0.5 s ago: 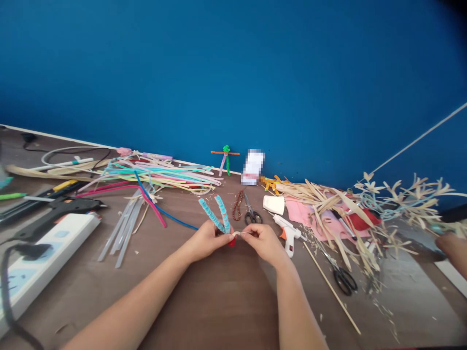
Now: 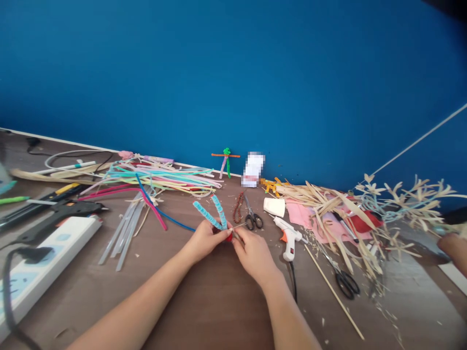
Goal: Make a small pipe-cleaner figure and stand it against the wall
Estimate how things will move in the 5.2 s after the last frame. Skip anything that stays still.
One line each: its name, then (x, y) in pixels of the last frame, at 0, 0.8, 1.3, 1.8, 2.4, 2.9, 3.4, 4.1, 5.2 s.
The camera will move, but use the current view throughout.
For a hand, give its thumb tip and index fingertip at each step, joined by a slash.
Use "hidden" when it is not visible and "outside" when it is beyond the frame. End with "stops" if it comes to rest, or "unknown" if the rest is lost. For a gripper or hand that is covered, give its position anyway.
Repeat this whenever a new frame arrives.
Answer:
pipe-cleaner figure with light blue legs, red head and cream arms: (221, 226) (226, 235) (226, 232) (222, 228) (221, 228) (219, 226) (220, 225) (226, 237) (221, 226)
left hand: (232, 230)/(233, 231) (232, 246)/(231, 248) (236, 242)/(236, 235) (234, 236)/(235, 233) (234, 233)/(235, 232) (232, 229)/(231, 228) (232, 228)/(231, 229) unknown
right hand: (238, 240)/(231, 236) (244, 233)/(242, 236) (243, 233)/(237, 234) (241, 235)/(233, 236) (238, 236)/(230, 236) (239, 237)/(230, 236) (241, 236)/(237, 239) (245, 235)/(240, 232) (240, 242)/(237, 238)

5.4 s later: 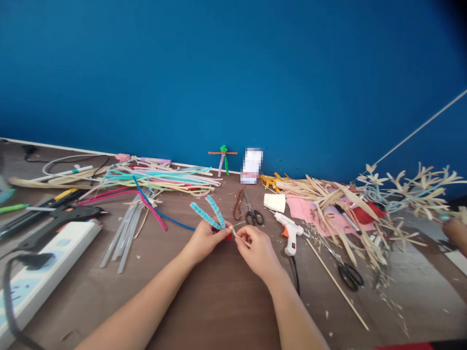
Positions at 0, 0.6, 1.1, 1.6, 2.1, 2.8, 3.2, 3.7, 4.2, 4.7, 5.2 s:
pipe-cleaner figure with light blue legs, red head and cream arms: (220, 226) (224, 230) (220, 226) (227, 232) (226, 233) (222, 226) (223, 230) (225, 232) (220, 227) (218, 227) (228, 239)
left hand: (233, 229)/(232, 229) (231, 236)/(232, 237) (231, 231)/(232, 234) (232, 237)/(230, 241) (238, 241)/(239, 238) (231, 229)/(232, 229) (231, 233)/(233, 234) (232, 239)/(234, 240) (232, 231)/(233, 232) (232, 231)/(233, 231) (237, 242)/(236, 248)
right hand: (241, 239)/(237, 239) (243, 235)/(239, 235) (238, 241)/(234, 242) (242, 237)/(241, 241) (245, 233)/(246, 243) (240, 242)/(240, 251) (241, 238)/(238, 244) (242, 240)/(241, 238) (240, 238)/(236, 239) (239, 239)/(236, 241) (242, 236)/(241, 237)

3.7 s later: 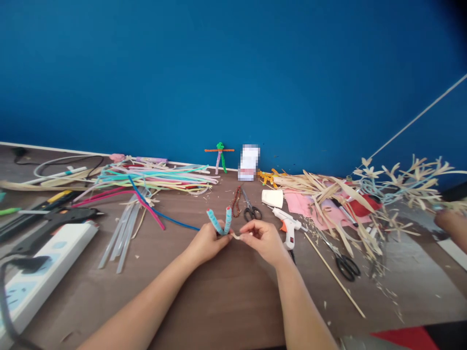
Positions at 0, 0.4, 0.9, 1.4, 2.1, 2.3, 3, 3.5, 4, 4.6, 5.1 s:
pipe-cleaner figure with light blue legs, red head and cream arms: (223, 229) (217, 224) (216, 225) (226, 235) (222, 227) (222, 226) (218, 226) (221, 229) (214, 222) (214, 223) (222, 231)
left hand: (231, 236)/(232, 237) (230, 228)/(231, 229) (230, 227)/(231, 228) (235, 239)/(234, 244) (235, 231)/(235, 230) (233, 228)/(234, 224) (231, 228)/(232, 228) (235, 233)/(234, 233) (230, 224)/(228, 223) (230, 225)/(229, 224) (235, 237)/(235, 238)
right hand: (240, 236)/(239, 235) (238, 234)/(234, 235) (237, 235)/(234, 238) (240, 232)/(239, 233) (240, 225)/(240, 230) (241, 226)/(235, 226) (241, 230)/(236, 236) (250, 222)/(248, 227) (241, 229)/(236, 230) (238, 233)/(233, 231) (242, 231)/(239, 231)

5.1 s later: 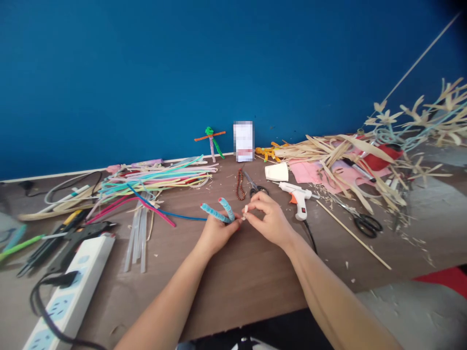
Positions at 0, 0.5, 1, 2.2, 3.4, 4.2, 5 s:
pipe-cleaner figure with light blue legs, red head and cream arms: (228, 217) (228, 219) (230, 219) (217, 212) (229, 219) (216, 212) (222, 214)
left hand: (243, 220)/(244, 221) (247, 224)/(248, 227) (245, 222)/(245, 214) (233, 208)/(232, 207) (246, 222)/(244, 219) (233, 208)/(232, 204) (237, 214)/(240, 213)
right hand: (247, 213)/(244, 213) (249, 211)/(254, 214) (245, 212)/(252, 217) (243, 214)/(241, 219) (246, 209)/(247, 209) (242, 215)/(239, 220) (246, 212)/(244, 218)

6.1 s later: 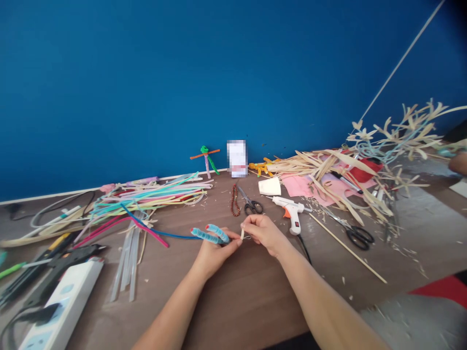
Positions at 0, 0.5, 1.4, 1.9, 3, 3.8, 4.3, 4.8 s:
pipe-cleaner figure with light blue legs, red head and cream arms: (221, 237) (220, 236) (218, 234) (214, 231) (204, 228) (218, 237) (207, 232) (205, 230)
left hand: (240, 240)/(241, 241) (238, 236)/(237, 237) (233, 232)/(233, 238) (230, 227)/(230, 224) (219, 222)/(221, 218) (233, 235)/(235, 235) (227, 228)/(228, 227) (221, 224)/(223, 220)
right hand: (241, 224)/(246, 231) (241, 222)/(239, 226) (238, 230)/(230, 231) (239, 232)/(238, 236) (228, 229)/(227, 231) (233, 220)/(235, 225) (232, 219)/(234, 226) (232, 225)/(231, 231)

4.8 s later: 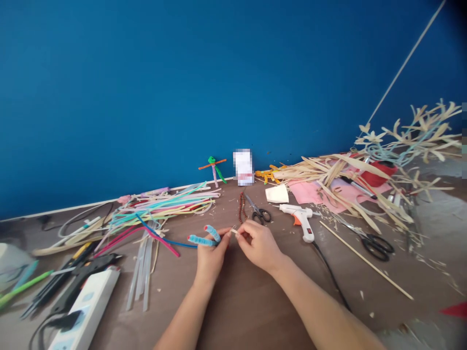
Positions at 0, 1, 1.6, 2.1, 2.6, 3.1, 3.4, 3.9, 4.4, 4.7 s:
pipe-cleaner figure with light blue legs, red head and cream arms: (214, 239) (219, 243) (215, 240) (220, 240) (220, 242) (220, 241) (222, 243) (221, 240) (225, 240) (227, 239)
left hand: (230, 234)/(231, 229) (239, 240)/(241, 239) (233, 235)/(234, 230) unknown
right hand: (240, 234)/(239, 240) (245, 235)/(246, 233) (241, 232)/(241, 236) (241, 233)/(239, 235) (240, 231)/(239, 233) (242, 231)/(243, 236) (242, 230)/(245, 238) (240, 230)/(243, 236) (247, 224)/(248, 231) (249, 222)/(249, 230)

